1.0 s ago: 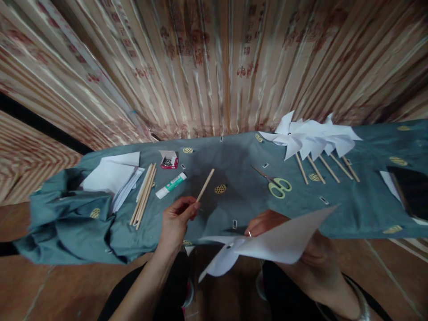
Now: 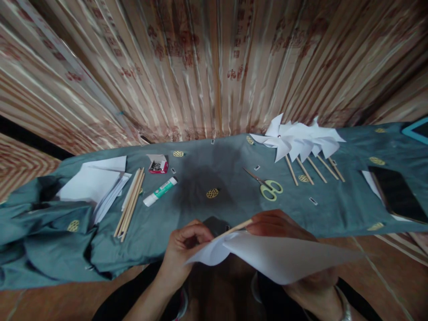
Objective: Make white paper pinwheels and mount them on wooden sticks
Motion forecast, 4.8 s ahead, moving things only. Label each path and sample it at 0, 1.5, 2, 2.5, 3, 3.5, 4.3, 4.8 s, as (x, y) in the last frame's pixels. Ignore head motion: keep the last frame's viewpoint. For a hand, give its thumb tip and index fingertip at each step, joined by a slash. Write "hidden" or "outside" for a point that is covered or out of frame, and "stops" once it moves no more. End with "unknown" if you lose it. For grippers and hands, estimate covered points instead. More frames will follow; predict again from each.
white paper pinwheel: (244, 250) (218, 202) (213, 206) (211, 216) (213, 213) stops
wooden stick: (226, 233) (197, 262) (211, 269) (207, 284) (209, 282) (213, 279) (217, 277) (225, 276)
left hand: (217, 241)/(212, 245) (216, 239)/(208, 239) (219, 248)/(224, 247) (214, 262)/(221, 258) (217, 261)/(223, 258) (221, 258)/(225, 261) (223, 257)/(227, 263) (228, 252)/(233, 261)
right hand: (262, 254)/(248, 238) (221, 203)/(221, 202) (214, 206)/(215, 206) (212, 218)/(218, 214) (213, 217)/(222, 211) stops

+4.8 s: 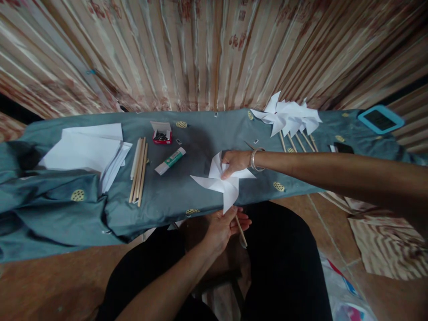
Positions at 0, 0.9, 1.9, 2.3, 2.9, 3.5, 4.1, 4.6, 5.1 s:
white paper pinwheel: (222, 178) (223, 179) (220, 175) (213, 147) (206, 121) (217, 112) (229, 116) (232, 117) (234, 121)
wooden stick: (237, 221) (234, 223) (221, 218) (215, 190) (214, 158) (219, 149) (226, 154) (228, 156) (229, 158)
left hand: (239, 204)/(242, 211) (237, 206)/(239, 212) (228, 208)/(230, 213) (222, 180)/(224, 186) (220, 153)/(220, 157) (224, 156)/(220, 155) (231, 160)/(226, 159) (232, 161)/(228, 160) (233, 164)/(228, 163)
right hand: (222, 180)/(227, 175) (223, 180)/(226, 177) (213, 176)/(228, 173) (257, 114)/(253, 116) (220, 176)/(221, 184) (217, 168)/(219, 175) (242, 136)/(240, 135) (240, 141)/(237, 141) (271, 129)/(268, 130)

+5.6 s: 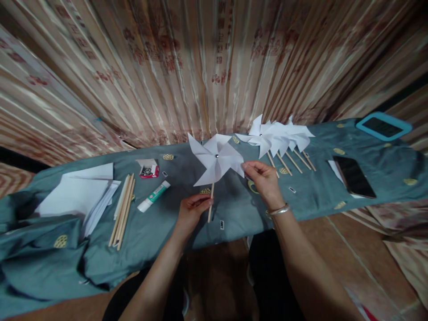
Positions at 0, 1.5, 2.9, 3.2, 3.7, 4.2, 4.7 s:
right hand: (242, 165)/(242, 167) (230, 172)/(229, 181) (227, 174)/(229, 181) (223, 178)/(226, 185) (218, 182)/(220, 191) (210, 187)/(213, 196) (246, 161)/(246, 163)

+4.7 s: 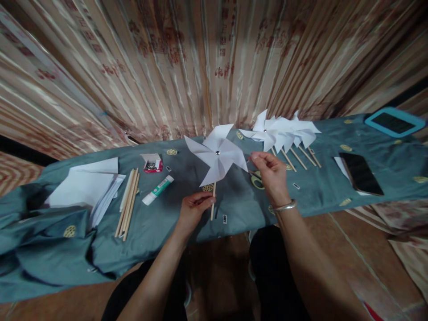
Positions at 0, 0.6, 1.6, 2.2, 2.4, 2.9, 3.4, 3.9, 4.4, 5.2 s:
right hand: (250, 155)/(250, 158) (240, 164)/(240, 168) (223, 174)/(225, 181) (215, 179)/(216, 188) (228, 169)/(227, 181) (244, 160)/(243, 162) (236, 164)/(237, 171) (228, 171)/(231, 176) (220, 177)/(226, 187) (218, 179)/(220, 187)

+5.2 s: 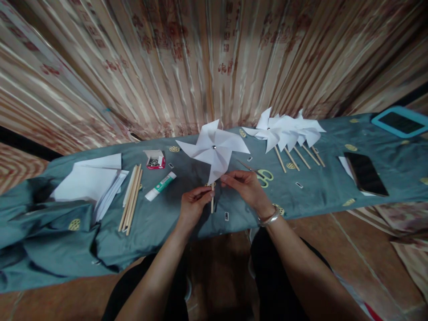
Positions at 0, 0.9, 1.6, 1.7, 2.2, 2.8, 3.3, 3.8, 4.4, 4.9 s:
right hand: (221, 176)/(222, 184) (251, 156)/(251, 158) (234, 166)/(236, 174) (232, 167)/(233, 175) (223, 174)/(224, 183) (216, 178)/(217, 187) (213, 181)/(214, 188) (245, 158)/(241, 171) (249, 153)/(245, 153) (238, 162)/(236, 165)

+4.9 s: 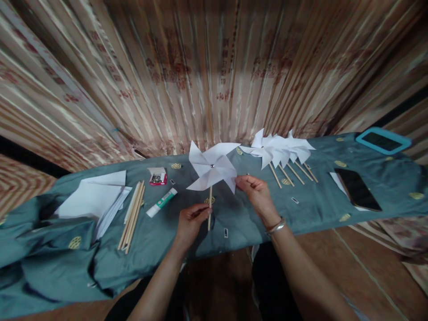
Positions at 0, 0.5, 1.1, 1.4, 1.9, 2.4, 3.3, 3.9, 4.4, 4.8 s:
right hand: (235, 179)/(234, 182) (229, 185)/(229, 190) (221, 192)/(222, 197) (218, 193)/(217, 199) (228, 188)/(227, 194) (243, 175)/(243, 175) (229, 184)/(231, 188) (224, 188)/(226, 195) (218, 192)/(220, 200) (216, 193)/(218, 201)

